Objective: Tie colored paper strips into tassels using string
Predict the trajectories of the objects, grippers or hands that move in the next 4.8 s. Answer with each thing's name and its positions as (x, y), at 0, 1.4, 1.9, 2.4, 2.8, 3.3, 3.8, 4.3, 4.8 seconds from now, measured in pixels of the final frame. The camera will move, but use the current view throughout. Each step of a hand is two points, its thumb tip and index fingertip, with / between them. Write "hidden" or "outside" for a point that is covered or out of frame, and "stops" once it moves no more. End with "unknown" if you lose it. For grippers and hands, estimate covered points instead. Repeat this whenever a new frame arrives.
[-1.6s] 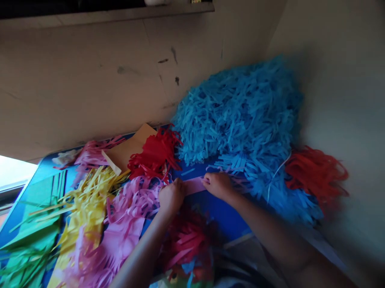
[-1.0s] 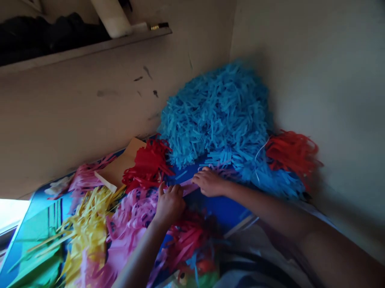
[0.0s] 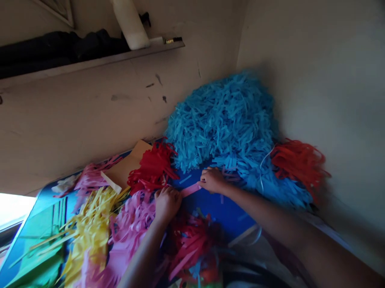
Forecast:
left hand: (179, 192)/(178, 199) (180, 196)/(185, 192) (182, 191)/(184, 192) (177, 192)/(178, 193) (177, 189)/(177, 191) (184, 189)/(185, 191) (182, 192)/(185, 193) (178, 191)/(177, 193) (185, 193)/(189, 192)
right hand: (198, 182)/(203, 184) (195, 191)/(195, 188) (189, 191)/(189, 186) (199, 182)/(201, 182) (198, 179)/(201, 179) (192, 184)/(195, 185) (194, 184)/(195, 186) (199, 181)/(201, 181) (196, 187)/(196, 187)

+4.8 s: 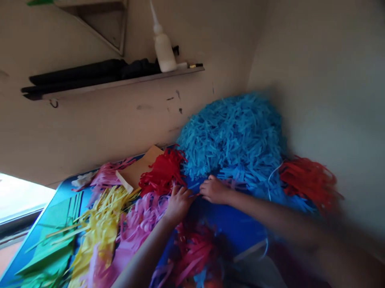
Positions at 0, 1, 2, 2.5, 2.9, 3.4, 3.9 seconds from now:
pink fringed paper strip: (196, 195) (196, 237) (197, 246) (184, 251) (176, 254) (181, 250) (189, 248)
left hand: (192, 198)/(196, 198) (187, 219)/(190, 218) (190, 220)/(193, 222) unknown
right hand: (203, 194)/(203, 194) (191, 217)/(195, 217) (197, 212)/(196, 214) (199, 178)/(196, 178) (196, 182)/(198, 180) (200, 183)/(201, 179) (193, 211)/(192, 210)

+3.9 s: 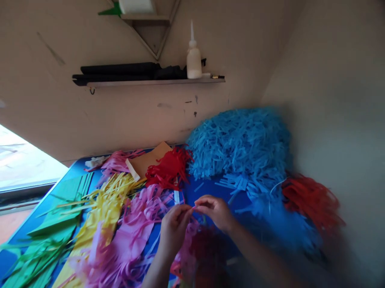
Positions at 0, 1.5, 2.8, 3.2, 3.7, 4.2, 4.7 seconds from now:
pink fringed paper strip: (189, 238) (198, 240) hidden (207, 264) (197, 254) (200, 256) (199, 257)
white string: (274, 188) (274, 188) (239, 195) (236, 208) (211, 216) (213, 212) (216, 213)
left hand: (192, 209)/(192, 211) (197, 216)/(201, 219) unknown
right hand: (197, 206)/(195, 205) (202, 213)/(201, 216) (235, 203)/(226, 204) (246, 173)/(242, 178) (213, 224)/(208, 234) (209, 227)/(209, 241) (213, 226)/(216, 242)

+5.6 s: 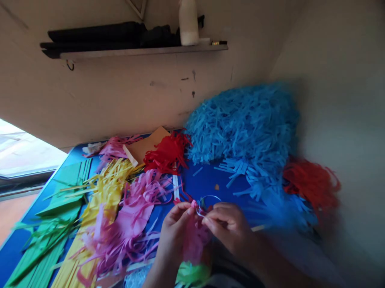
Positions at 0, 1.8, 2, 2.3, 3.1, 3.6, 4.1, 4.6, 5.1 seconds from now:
pink fringed paper strip: (195, 236) (202, 227) (187, 225) stops
left hand: (194, 208)/(191, 207) (202, 234)/(201, 231) (118, 220)/(118, 212) (99, 239)/(93, 241) (107, 211)/(110, 205) (104, 202)/(106, 206) (111, 196)/(114, 198) (110, 194)/(112, 199) (107, 193)/(109, 199)

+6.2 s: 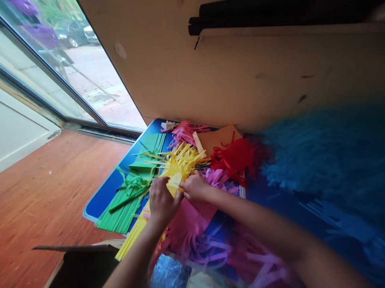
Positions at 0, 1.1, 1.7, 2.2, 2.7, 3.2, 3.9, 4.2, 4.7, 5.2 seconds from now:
yellow fringed paper strip: (176, 184) (144, 123) (251, 170) (281, 207) (273, 206) (268, 204) (277, 206) (274, 204) (269, 200) (268, 200)
left hand: (176, 185)/(171, 176) (186, 120)/(186, 130) (242, 178)/(248, 168) (264, 209)/(272, 208) (258, 209)/(257, 211) (254, 198)/(248, 203) (264, 212)/(264, 213) (260, 208)/(263, 207) (258, 197)/(253, 199) (255, 194)/(248, 197)
right hand: (182, 192)/(180, 186) (178, 183)/(167, 164) (237, 170)/(234, 165) outside (291, 212)/(287, 215) (282, 204)/(282, 206) (296, 214)/(286, 205) (293, 218)/(282, 208) (284, 201)/(286, 207) (283, 201)/(287, 206)

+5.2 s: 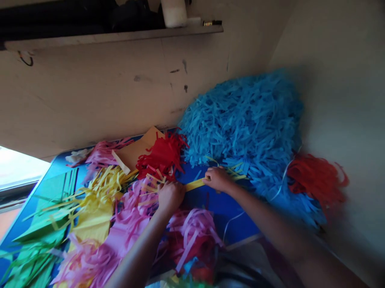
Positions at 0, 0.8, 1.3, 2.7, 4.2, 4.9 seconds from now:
yellow fringed paper strip: (194, 185) (191, 184) (192, 183) (190, 184) (192, 181) (200, 209)
left hand: (183, 186)/(180, 192) (184, 188)/(186, 189) (179, 189)/(180, 190) (187, 185)/(188, 186) (188, 184)/(191, 188) (180, 194)/(185, 192)
right hand: (205, 180)/(208, 181) (197, 183)/(197, 182) (202, 181)/(205, 180) (193, 181)/(195, 180) (195, 179)/(197, 182) (185, 194)/(185, 194)

